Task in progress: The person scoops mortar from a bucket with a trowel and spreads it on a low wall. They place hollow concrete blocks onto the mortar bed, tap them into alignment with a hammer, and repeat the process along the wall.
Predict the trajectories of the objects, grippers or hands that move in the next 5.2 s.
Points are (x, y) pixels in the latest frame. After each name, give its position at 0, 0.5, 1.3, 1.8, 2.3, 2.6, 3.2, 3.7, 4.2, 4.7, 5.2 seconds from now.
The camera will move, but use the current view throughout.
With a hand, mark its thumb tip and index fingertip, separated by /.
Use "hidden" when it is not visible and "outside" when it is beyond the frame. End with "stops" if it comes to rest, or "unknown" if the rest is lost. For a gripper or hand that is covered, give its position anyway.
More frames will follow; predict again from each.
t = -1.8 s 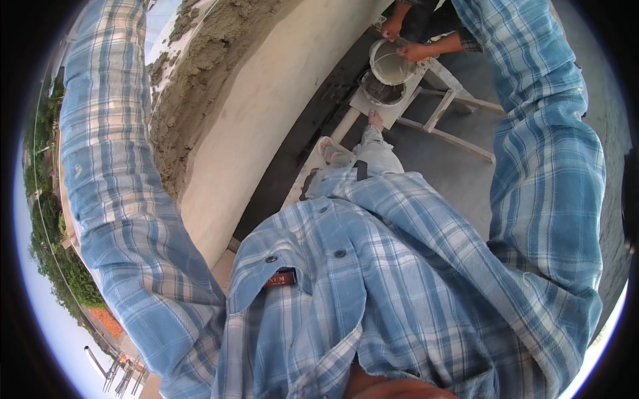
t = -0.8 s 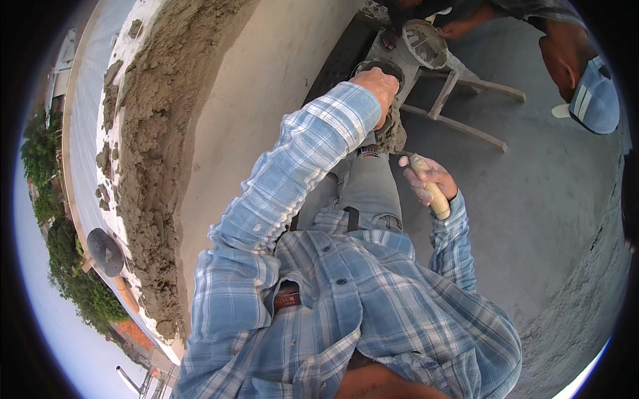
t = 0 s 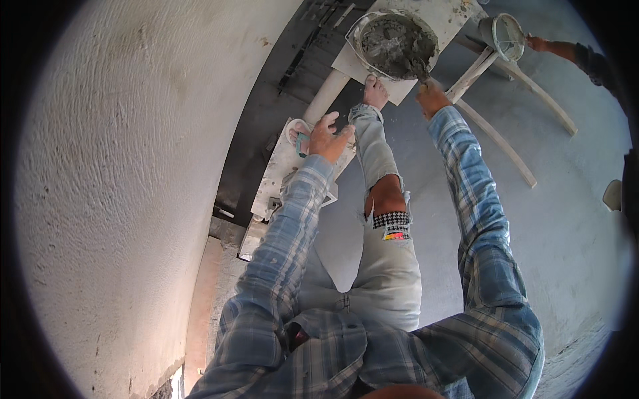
pointed trowel with wooden handle: (420, 72) (413, 53) (386, 77) (423, 83) (397, 54) (413, 75) (424, 77) (424, 75) (428, 72) (430, 78) (449, 109)
mortar bucket with wire handle: (393, 45) (396, 50) (395, 57) (400, 59) (401, 53) (391, 57) (401, 64) (396, 57) (399, 60) (399, 56) (394, 55)
left hand: (353, 129)/(335, 116) (363, 62)/(351, 55) (362, 74)/(352, 67) (370, 73)/(353, 65) (368, 64)/(354, 55) (362, 67)/(347, 60) (369, 75)/(356, 64) (363, 68)/(350, 60) (371, 69)/(357, 59) (368, 63)/(354, 55) (362, 59)/(351, 50)
right hand: (419, 96)/(421, 86) (412, 70)/(417, 62) (391, 75)/(384, 80) (420, 88)/(423, 93) (399, 68)/(403, 64) (425, 91)/(424, 79) (420, 93)/(424, 95) (418, 71)/(416, 73) (420, 89)/(422, 87) (439, 106)/(440, 93) (458, 130)/(461, 122)

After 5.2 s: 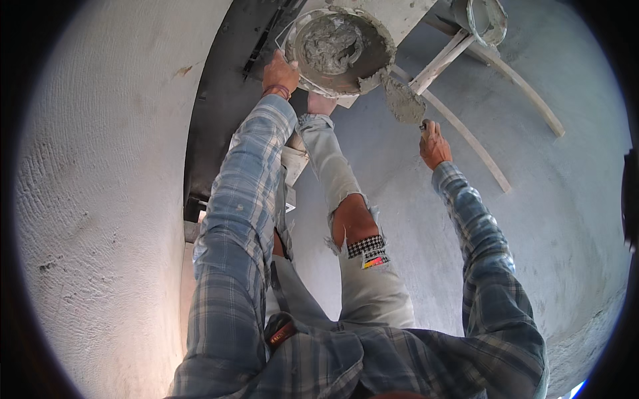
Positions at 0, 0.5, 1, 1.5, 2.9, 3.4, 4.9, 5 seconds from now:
pointed trowel with wooden handle: (410, 109) (385, 77) (370, 67) (381, 59) (359, 51) (376, 45) (339, 82) (344, 84)
mortar bucket with wire handle: (338, 51) (349, 53) (340, 53) (349, 52) (351, 53) (360, 54) (347, 58) (347, 58)
left hand: (298, 62)/(284, 53) (315, 71)/(297, 61) (299, 72)/(282, 62) (315, 74)/(296, 62) (313, 75)/(294, 64) (320, 74)/(302, 62) (312, 79)/(295, 70) (312, 80)/(294, 70)
right hand: (422, 133)/(425, 123) (388, 86)/(392, 90) (374, 104)/(381, 92) (380, 69)/(384, 61) (356, 63)/(360, 59) (375, 73)/(380, 62) (357, 97)/(360, 85) (364, 96)/(366, 84)

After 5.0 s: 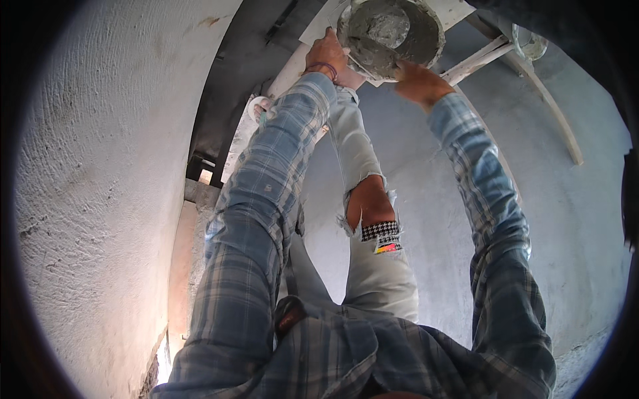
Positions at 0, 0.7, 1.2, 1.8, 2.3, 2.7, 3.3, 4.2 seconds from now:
pointed trowel with wooden handle: (381, 60) (381, 34) (391, 47) (382, 70) (372, 65) (404, 40) (378, 68) (411, 78)
left hand: (349, 49)/(333, 36) (349, 48)/(333, 30) (358, 54)/(343, 36) (353, 59)/(338, 41) (353, 66)/(337, 49) (357, 53)/(342, 38) (352, 57)/(336, 44) (350, 57)/(333, 43)
right hand: (400, 76)/(403, 65) (390, 57)/(390, 47) (393, 76)/(396, 62) (390, 87)/(393, 83) (376, 54)/(366, 61) (393, 58)/(396, 52) (389, 88)/(392, 76) (413, 81)/(410, 86)

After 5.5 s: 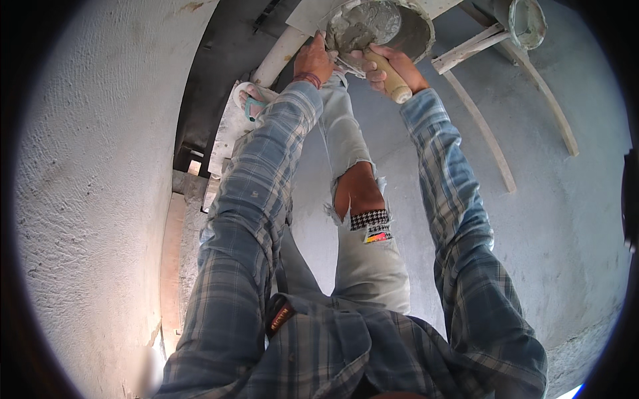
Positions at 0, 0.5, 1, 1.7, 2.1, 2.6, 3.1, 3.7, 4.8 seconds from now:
pointed trowel with wooden handle: (365, 52) (390, 42) (427, 98) (436, 133) (405, 152) (430, 169) (422, 178) (422, 55) (329, 336)
mortar bucket with wire handle: (381, 32) (372, 24) (380, 20) (398, 23) (398, 23) (398, 23) (398, 23) (398, 23) outside
left hand: (335, 54)/(321, 34) (327, 36)/(306, 25) (332, 28)/(309, 12) (314, 60)/(298, 39) (217, 152)/(215, 149) (277, 144)/(263, 133) (246, 140)/(243, 125) (324, 79)/(293, 62) outside
right hand: (372, 49)/(361, 59) (393, 72)/(401, 65) (427, 124)/(431, 117) (431, 147)/(423, 150) (393, 174)/(393, 174) (411, 187)/(415, 183) (403, 203)/(407, 197) (408, 90)/(415, 83) (362, 343)/(368, 319)

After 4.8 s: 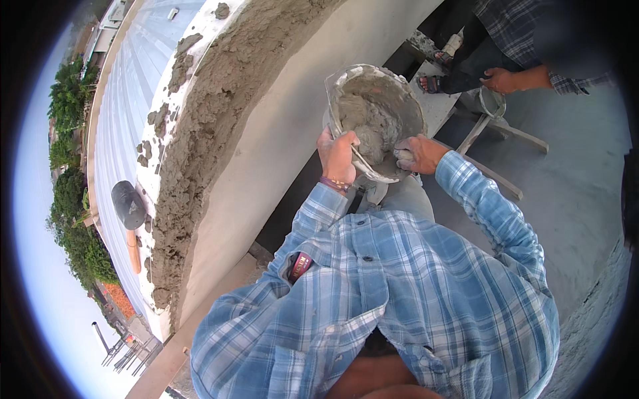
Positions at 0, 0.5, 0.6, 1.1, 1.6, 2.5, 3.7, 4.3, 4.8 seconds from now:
pointed trowel with wooden handle: (387, 148) (413, 139) (424, 123) outside outside (414, 100) outside hidden (397, 6)
mortar bucket with wire handle: (374, 120) (364, 125) (370, 114) (378, 64) (366, 91) (372, 71) (362, 67) (358, 90) (347, 99)
left hand: (353, 135)/(348, 118) (331, 136)/(323, 125) (336, 130)/(327, 116) (347, 106)/(333, 88) (342, 127)/(327, 105) (348, 89)/(333, 73) (332, 99)/(314, 79) (331, 118)/(317, 102) (325, 118)/(313, 100)
right hand: (403, 163)/(402, 146) (452, 162)/(457, 164) (466, 148)/(471, 151) outside unknown

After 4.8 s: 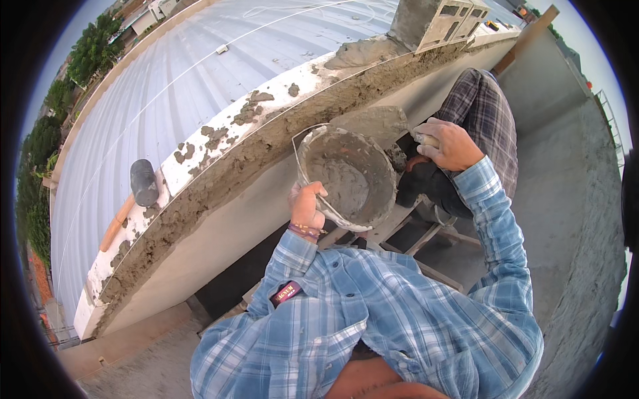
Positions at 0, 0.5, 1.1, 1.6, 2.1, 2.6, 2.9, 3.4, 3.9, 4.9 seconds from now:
pointed trowel with wooden handle: (391, 127) (368, 33) (356, 61) (385, 150) (396, 34) (404, 30) (424, 46) (414, 87) (358, 107) (397, 181)
mortar bucket with wire handle: (345, 178) (349, 178) (335, 181) (332, 192) (337, 201) (334, 203) (329, 204) (323, 211) (322, 214) (368, 187)
left hand: (322, 188)/(317, 174) (331, 193)/(323, 181) (313, 197)/(307, 195) (310, 207)/(303, 196) (316, 214)/(311, 205) (315, 217)/(309, 201) (309, 221)/(303, 203) (303, 224)/(299, 218) (304, 226)/(302, 218) (350, 183)/(344, 176)
right hand: (423, 147)/(420, 130) (383, 19)/(393, 16) (388, 67)/(391, 72) (410, 174)/(413, 158) (415, 21)/(422, 13) (418, 23)/(429, 20) (448, 57)/(456, 65) (424, 95)/(422, 107) (374, 120)/(383, 135) (412, 196)/(416, 191)

